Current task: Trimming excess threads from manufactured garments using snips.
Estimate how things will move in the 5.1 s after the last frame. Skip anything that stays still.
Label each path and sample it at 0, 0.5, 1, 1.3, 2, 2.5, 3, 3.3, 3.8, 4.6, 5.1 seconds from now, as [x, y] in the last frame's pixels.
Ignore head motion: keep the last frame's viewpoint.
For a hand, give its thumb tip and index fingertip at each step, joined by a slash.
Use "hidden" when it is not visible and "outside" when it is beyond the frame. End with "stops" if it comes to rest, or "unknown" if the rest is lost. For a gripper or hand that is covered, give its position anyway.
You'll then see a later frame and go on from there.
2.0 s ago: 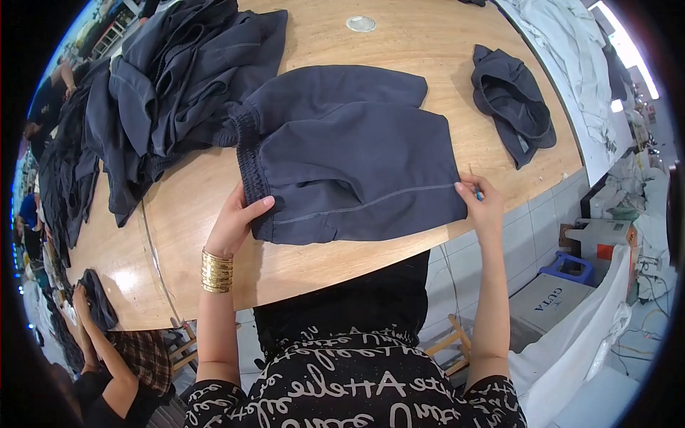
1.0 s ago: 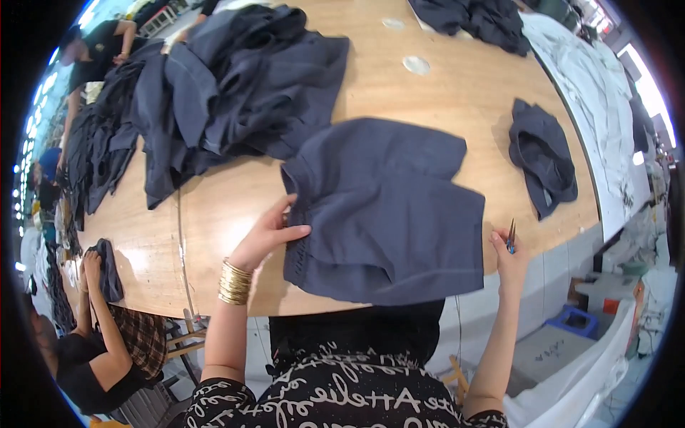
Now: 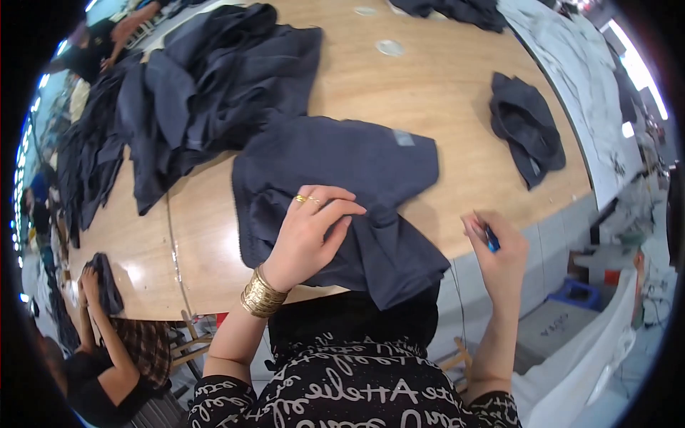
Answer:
dark gray shorts: [337, 193] [345, 202] [346, 203] stops
blue-handled thread snips: [488, 234] [419, 195] [401, 247] [416, 237] [461, 263] [439, 297] [454, 303] [446, 285] [455, 281] [436, 275] [438, 274]
left hand: [342, 218]/[357, 208] [370, 256]/[380, 204] [344, 241]/[350, 219] [344, 270]/[354, 254] [393, 260]/[396, 253] [402, 260]/[412, 271] [405, 272]/[411, 273] [402, 275]/[405, 273] [401, 276]/[405, 269] stops
right hand: [468, 227]/[475, 218] [416, 198]/[420, 179] [393, 249]/[390, 228] [408, 238]/[408, 217] [443, 258]/[444, 243] [425, 273]/[426, 266] [427, 278]/[431, 266] [419, 279]/[420, 269] [425, 272]/[433, 265] [422, 285]/[435, 268] [423, 281]/[437, 269]

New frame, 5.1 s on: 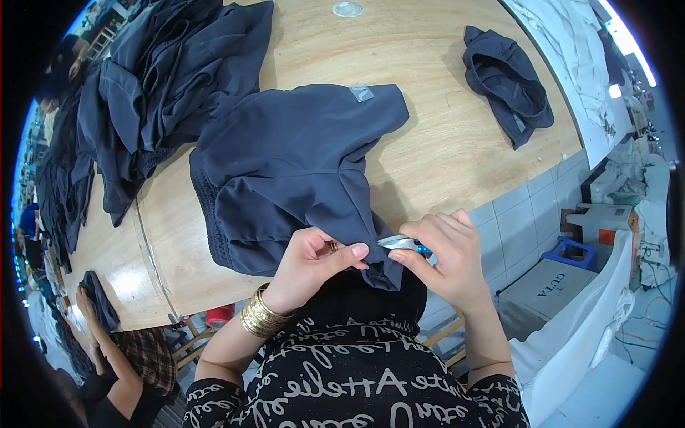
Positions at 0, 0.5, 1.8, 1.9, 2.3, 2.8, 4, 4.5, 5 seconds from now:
dark gray shorts: [300, 179] [298, 179] [271, 202] [270, 202] [275, 201] [277, 199] [278, 188] [283, 189] [276, 192]
blue-handled thread snips: [408, 245] [441, 218] [373, 158] [377, 164] [352, 181] [352, 182] [398, 237] [409, 175] [371, 201]
left hand: [360, 249]/[370, 241] [363, 257]/[361, 266] [276, 165]/[304, 171] [276, 165]/[303, 171] [277, 161]/[305, 175] [283, 161]/[309, 175] [293, 186]/[319, 182] [300, 199]/[316, 194] [304, 198]/[318, 194]
right hand: [391, 255]/[406, 239] [417, 226]/[430, 212] [334, 175]/[337, 168] [331, 178]/[336, 159] [338, 190]/[355, 173] [335, 192]/[354, 173] [391, 220]/[380, 206] [378, 164]/[389, 140] [354, 220]/[371, 180]

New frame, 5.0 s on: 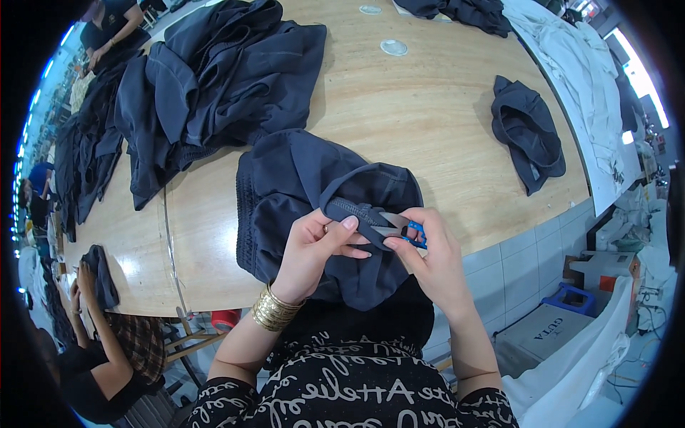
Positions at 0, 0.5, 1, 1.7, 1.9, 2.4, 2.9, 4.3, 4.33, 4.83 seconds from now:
blue-handled thread snips: [405, 229] [437, 197] [453, 207] [424, 217] [421, 216] [424, 224] [416, 251] [404, 251] stops
left hand: [348, 218]/[359, 216] [344, 224]/[353, 226] [326, 221]/[336, 237] [372, 235]/[372, 208] [374, 249]/[374, 215] [374, 244]/[371, 228] [371, 244]/[372, 231] stops
right hand: [388, 244]/[407, 211] [413, 186]/[409, 187] [425, 192]/[421, 201] [390, 225]/[387, 220] [393, 214]/[386, 214] [399, 221]/[394, 221] [392, 266]/[412, 219] [391, 259]/[404, 234] stops

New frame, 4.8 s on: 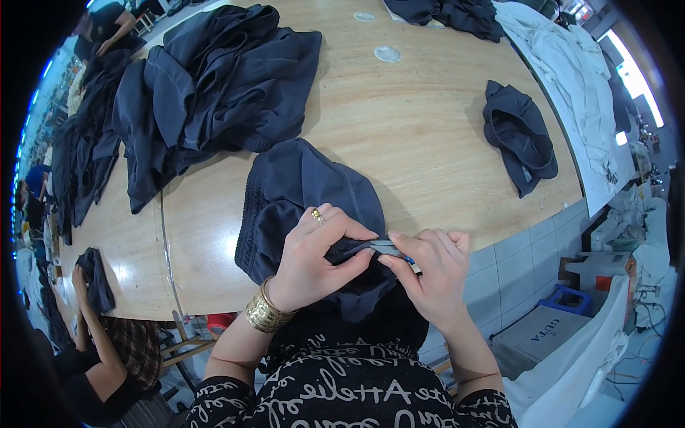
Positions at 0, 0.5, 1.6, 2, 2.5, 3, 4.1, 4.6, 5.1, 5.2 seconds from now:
dark gray shorts: [315, 221] [316, 221] [379, 164] [377, 171] [389, 186] [379, 191] [398, 188] [393, 194] [393, 206] [395, 207]
blue-handled thread snips: [394, 249] [431, 240] [496, 220] [498, 228] [397, 265] [360, 298] [484, 236] [461, 236] [454, 255] [441, 263]
right hand: [382, 257]/[395, 236] [403, 242]/[415, 223] [501, 210]/[495, 197] [486, 220]/[486, 210] [384, 261]/[386, 242] [365, 296]/[353, 280] [477, 215]/[473, 214] [442, 226]/[444, 240] [435, 256]/[451, 224] [428, 265]/[442, 231]

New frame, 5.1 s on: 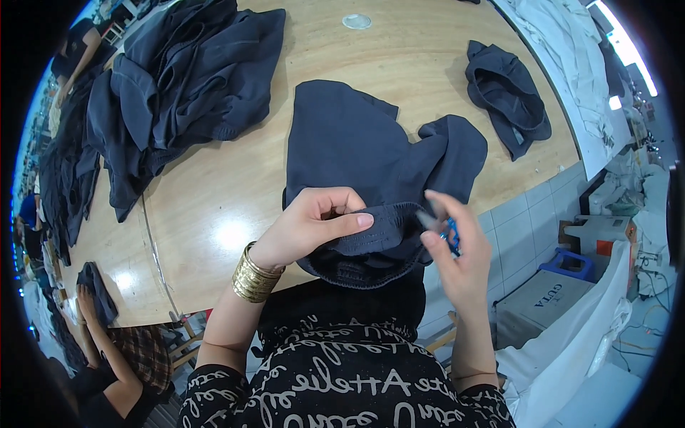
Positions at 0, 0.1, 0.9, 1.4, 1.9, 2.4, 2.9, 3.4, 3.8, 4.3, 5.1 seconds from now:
blue-handled thread snips: [442, 229] [427, 240] [409, 252] [409, 254] [408, 255] [408, 254] [407, 254] [412, 246] [409, 246] [436, 261] [430, 247]
left hand: [370, 218]/[363, 226] [371, 216]/[362, 225] [375, 226]/[365, 230] [374, 229]/[363, 231] [375, 230]/[366, 230] [375, 229]/[365, 230] [374, 231]/[365, 231] [375, 229]/[367, 233] [371, 227]/[376, 196] [372, 235]/[384, 188] [372, 238]/[378, 179]
right hand: [420, 232]/[436, 195] [413, 242]/[426, 203] [403, 258]/[405, 233] stops

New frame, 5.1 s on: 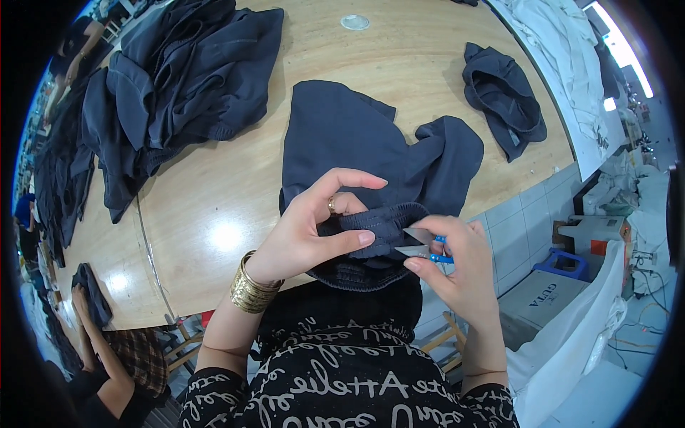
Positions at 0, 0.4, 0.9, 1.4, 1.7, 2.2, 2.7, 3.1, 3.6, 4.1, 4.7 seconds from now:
blue-handled thread snips: [428, 247] [415, 253] [424, 254] [418, 251] [454, 233] [416, 250] [414, 247] [410, 249] [410, 249] [415, 243] [413, 251]
left hand: [370, 239]/[376, 180] [367, 239]/[373, 179] [367, 239]/[374, 181] [373, 242]/[384, 203] [372, 243]/[382, 218] [372, 249]/[378, 213] [373, 252]/[377, 211] stops
right hand: [407, 255]/[422, 235] [398, 262]/[411, 244] [399, 269]/[415, 243] [383, 258]/[393, 242] [411, 240]/[419, 229] [401, 260]/[416, 245] [400, 257]/[415, 240] [400, 257]/[415, 240] [401, 257]/[416, 241] [398, 253]/[409, 239] [401, 257]/[416, 243]

